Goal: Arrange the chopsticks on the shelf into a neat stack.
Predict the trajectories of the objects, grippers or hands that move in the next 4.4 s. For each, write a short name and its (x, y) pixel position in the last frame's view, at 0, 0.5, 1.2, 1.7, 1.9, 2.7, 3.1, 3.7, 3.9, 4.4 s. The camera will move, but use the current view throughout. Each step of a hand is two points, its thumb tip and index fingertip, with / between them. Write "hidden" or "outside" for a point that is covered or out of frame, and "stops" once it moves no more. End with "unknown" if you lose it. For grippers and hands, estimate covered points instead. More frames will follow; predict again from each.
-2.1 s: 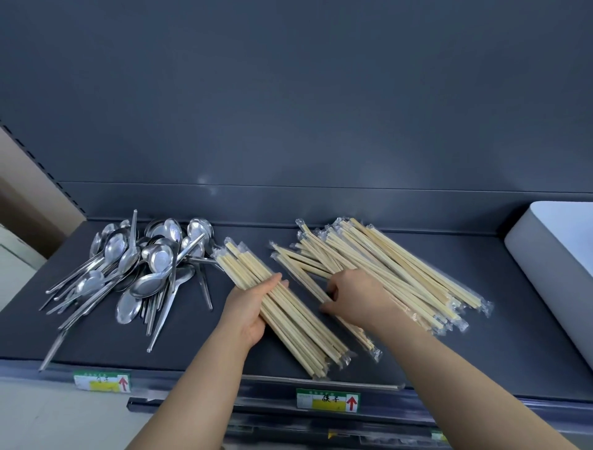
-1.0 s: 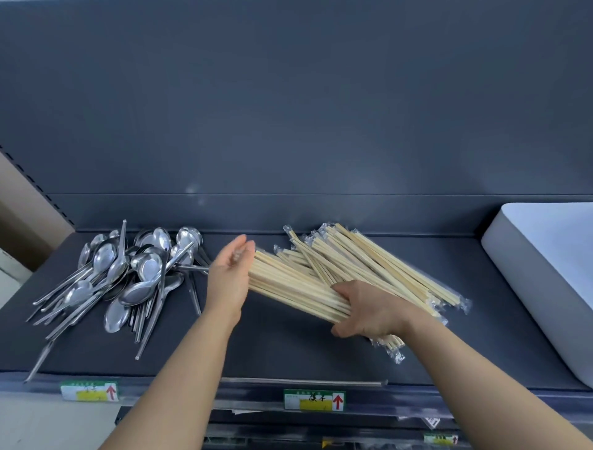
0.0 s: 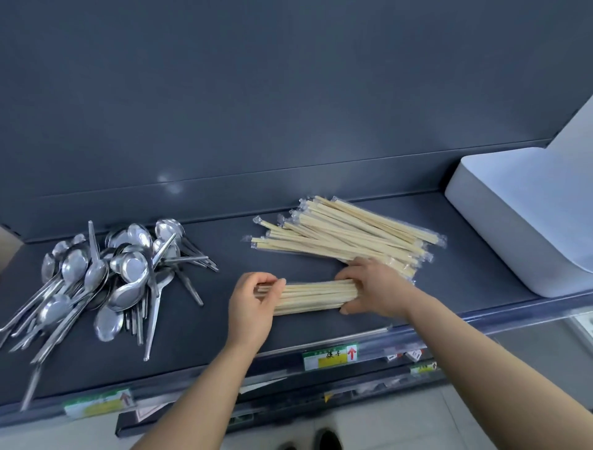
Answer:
bundle of wrapped chopsticks: (313, 296) (319, 302) (314, 313) (322, 315) stops
bundle of wrapped chopsticks: (329, 248) (329, 248) (329, 248) (330, 246) (326, 239) (328, 237) (321, 254) (313, 257) (310, 239) (313, 197)
left hand: (282, 281)/(278, 282) (264, 294)/(264, 272) (261, 307)/(259, 282) (291, 254)/(269, 227) (295, 249)/(271, 222) (297, 242)/(273, 216) (300, 269)/(291, 239) (288, 260)/(286, 250) (286, 245)/(256, 207) (315, 192)/(318, 177)
right hand: (339, 310)/(334, 276) (350, 313)/(354, 268) (364, 296)/(353, 278) (349, 262)/(353, 234) (350, 252)/(345, 231) (345, 243)/(334, 231) (338, 256)/(334, 246) (335, 264)/(334, 256) (338, 246)/(338, 245) (304, 217)/(298, 200)

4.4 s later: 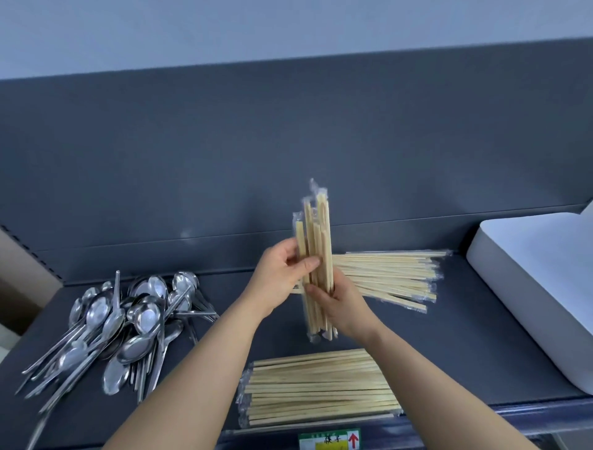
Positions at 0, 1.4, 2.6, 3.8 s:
bundle of wrapped chopsticks: (316, 264) (311, 336) (316, 352) (316, 352)
left hand: (317, 260)/(321, 246) (271, 333)/(266, 325) (276, 306)/(275, 293) (315, 293)/(297, 277)
right hand: (307, 283)/(302, 265) (325, 343)/(320, 320) (382, 313)/(378, 292) (367, 300)/(365, 287)

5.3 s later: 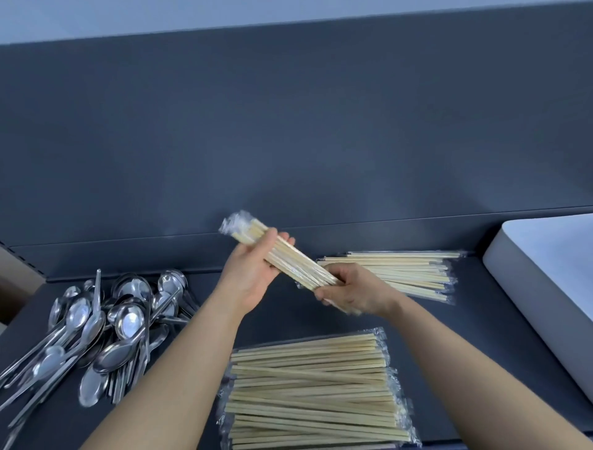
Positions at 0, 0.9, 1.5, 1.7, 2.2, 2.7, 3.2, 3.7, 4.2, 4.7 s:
bundle of wrapped chopsticks: (289, 261) (302, 325) (305, 334) stops
left hand: (280, 234)/(281, 233) (250, 317)/(247, 302) (250, 336)/(256, 314) (242, 340)/(242, 314) (265, 352)/(258, 314) (259, 367)/(247, 328) (284, 387)/(263, 330) (262, 357)/(241, 321) (357, 282)/(353, 260) (362, 282)/(360, 267)
right hand: (314, 293)/(316, 291) (344, 314)/(333, 306) (359, 329)/(351, 307) (372, 323)/(367, 298) (331, 347)/(335, 309) (342, 373)/(347, 324) (329, 379)/(336, 324) (355, 345)/(367, 309) (408, 293)/(408, 268) (406, 284)/(403, 271)

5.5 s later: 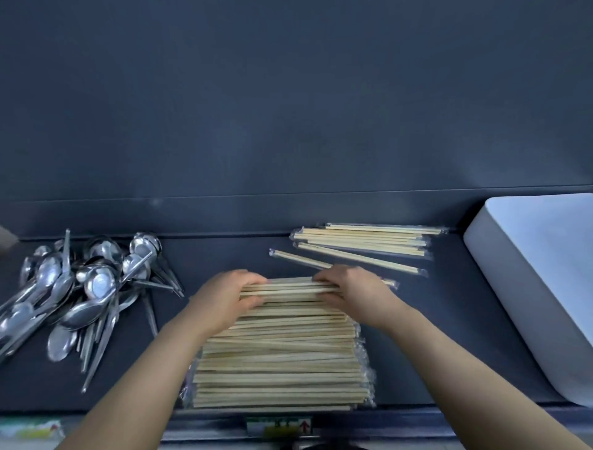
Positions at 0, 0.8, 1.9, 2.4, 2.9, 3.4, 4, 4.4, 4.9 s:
bundle of wrapped chopsticks: (363, 241) (363, 241) (332, 247) (296, 256) (287, 256) (279, 257) stops
left hand: (266, 298)/(271, 281) (227, 295)/(232, 283) (303, 257)/(286, 225) (272, 265)/(260, 237) (248, 259)/(243, 236) (230, 265)/(222, 243) (212, 270)/(212, 250) (220, 291)/(214, 264) (232, 309)/(221, 273)
right hand: (317, 291)/(312, 276) (330, 299)/(324, 278) (350, 249)/(344, 230) (320, 253)/(311, 241) (334, 253)/(331, 238) (339, 258)/(330, 251) (348, 259)/(341, 259) (333, 283)/(343, 257) (290, 322)/(314, 276)

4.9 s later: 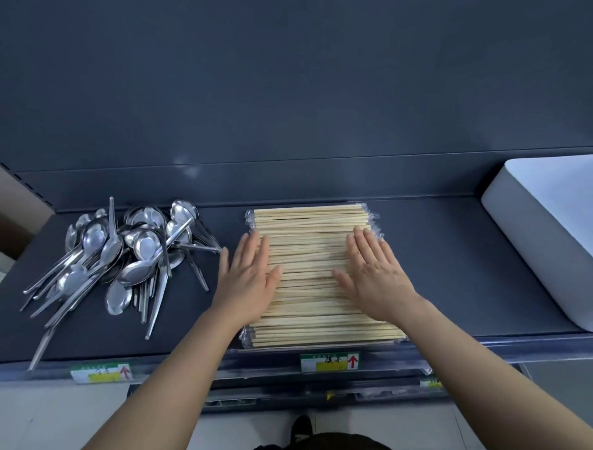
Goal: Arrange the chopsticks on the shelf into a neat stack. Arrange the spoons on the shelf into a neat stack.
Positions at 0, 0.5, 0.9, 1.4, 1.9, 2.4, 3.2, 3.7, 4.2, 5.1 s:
bunch of metal spoons: hidden hidden hidden hidden hidden hidden (91, 273) (100, 269) (65, 253) (73, 267)
left hand: (278, 262)/(264, 232) (299, 295)/(285, 255) (288, 301)/(274, 267) (266, 292)/(267, 297) (262, 290)/(260, 289) (253, 281)/(246, 265) (90, 271)/(80, 261) (107, 252)/(96, 264) (63, 230)/(79, 238) (89, 259)/(93, 265)
right hand: (337, 269)/(351, 232) (336, 290)/(348, 249) (345, 298)/(353, 260) (366, 294)/(366, 283) (370, 292)/(364, 285) (360, 289)/(360, 269) (139, 261)/(142, 255) (157, 263)/(152, 251) (139, 226)/(138, 230) (110, 282)/(124, 270)

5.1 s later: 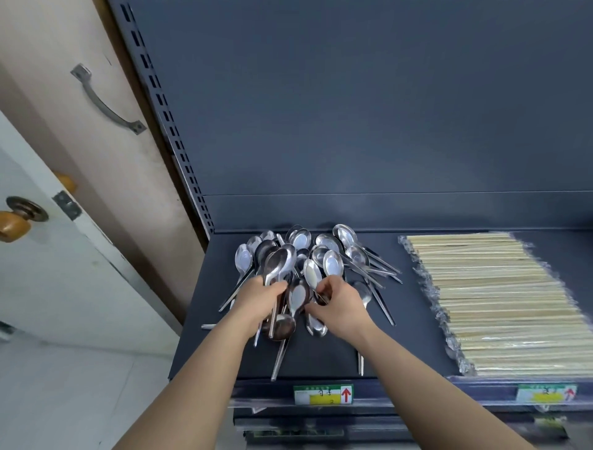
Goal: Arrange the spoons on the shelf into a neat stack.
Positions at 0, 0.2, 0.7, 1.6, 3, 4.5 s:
bunch of metal spoons: (269, 288) (256, 279) (231, 307) (243, 328) (247, 327) (297, 306)
metal spoon: (320, 289) (318, 283) (308, 311) (273, 306) (272, 326) hidden
left hand: (285, 280)/(284, 286) (263, 273)/(269, 281) (251, 325)/(245, 323) (251, 308)/(260, 327) (261, 303)/(282, 321) (311, 295)/(315, 309)
right hand: (308, 304)/(318, 292) (308, 294)/(317, 283) (271, 330)/(298, 328) (285, 321)/(273, 319) (291, 290)/(292, 293) (353, 313)/(369, 315)

